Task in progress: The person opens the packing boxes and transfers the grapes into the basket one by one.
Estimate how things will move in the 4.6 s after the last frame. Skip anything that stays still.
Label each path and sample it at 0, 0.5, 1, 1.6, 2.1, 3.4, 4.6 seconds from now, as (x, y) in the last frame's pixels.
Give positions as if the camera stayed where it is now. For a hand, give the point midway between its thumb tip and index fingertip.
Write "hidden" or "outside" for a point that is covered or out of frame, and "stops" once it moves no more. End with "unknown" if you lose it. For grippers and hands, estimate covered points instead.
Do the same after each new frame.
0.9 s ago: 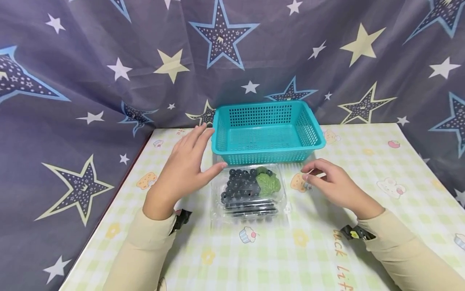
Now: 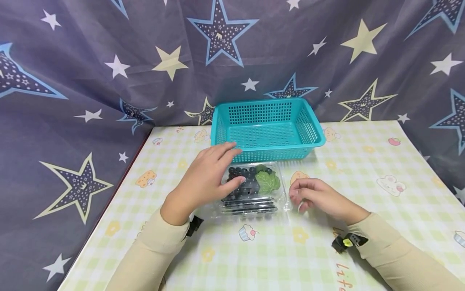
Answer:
left hand: (237, 164) (247, 177) (251, 182) (258, 190) (261, 194) stops
right hand: (285, 193) (288, 201) (286, 204) (286, 206) stops

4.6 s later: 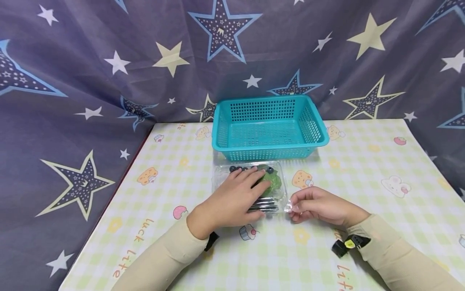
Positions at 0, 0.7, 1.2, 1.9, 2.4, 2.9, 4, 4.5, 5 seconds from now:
left hand: (261, 197) (261, 197) (262, 198) (261, 197) (258, 198) (258, 199) (245, 202) (241, 203) (235, 204)

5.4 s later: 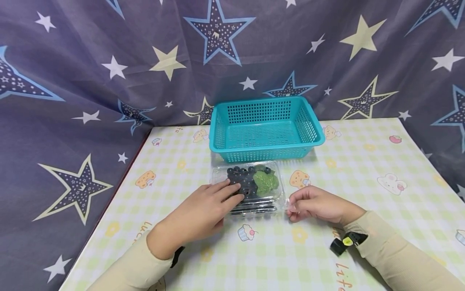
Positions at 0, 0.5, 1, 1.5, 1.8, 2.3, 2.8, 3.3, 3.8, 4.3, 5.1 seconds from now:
left hand: (228, 205) (226, 206) (227, 205) (228, 201) (229, 199) (229, 199) (230, 200) (230, 197) (228, 191) (228, 181) (225, 169)

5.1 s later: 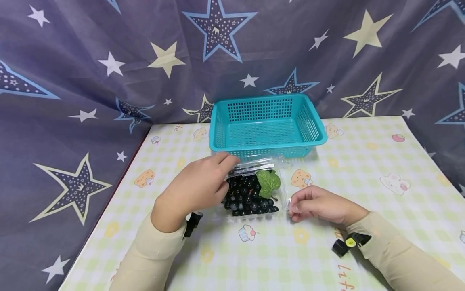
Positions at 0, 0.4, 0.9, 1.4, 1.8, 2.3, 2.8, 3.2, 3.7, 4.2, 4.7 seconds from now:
left hand: (226, 170) (225, 160) (223, 153) (220, 147) (213, 145) (208, 141) (202, 140) (201, 142) (194, 143) (191, 146) (190, 147)
right hand: (286, 210) (286, 210) (286, 210) (287, 211) (287, 211) (289, 212) (289, 211) (286, 207) (282, 192) (273, 196) (269, 203)

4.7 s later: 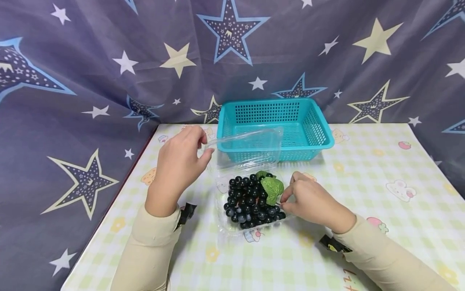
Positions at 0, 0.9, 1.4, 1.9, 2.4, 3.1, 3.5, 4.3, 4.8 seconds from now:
right hand: (275, 204) (275, 206) (274, 203) (274, 206) (279, 203) (280, 189) (274, 191) (267, 180) (266, 178)

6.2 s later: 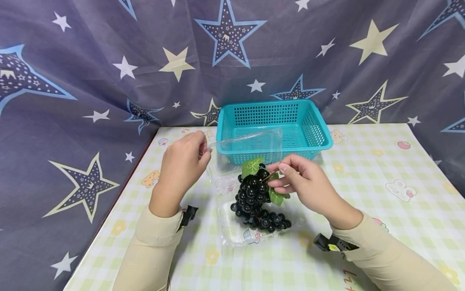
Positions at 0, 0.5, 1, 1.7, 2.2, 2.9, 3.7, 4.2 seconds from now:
bunch of black grapes with green leaves: (257, 198) (258, 195) (260, 193) (268, 187) (272, 184) (279, 178) (292, 165) (301, 157)
right hand: (271, 169) (274, 167) (279, 167) (291, 163) (299, 160) (311, 153) (336, 144) (349, 137)

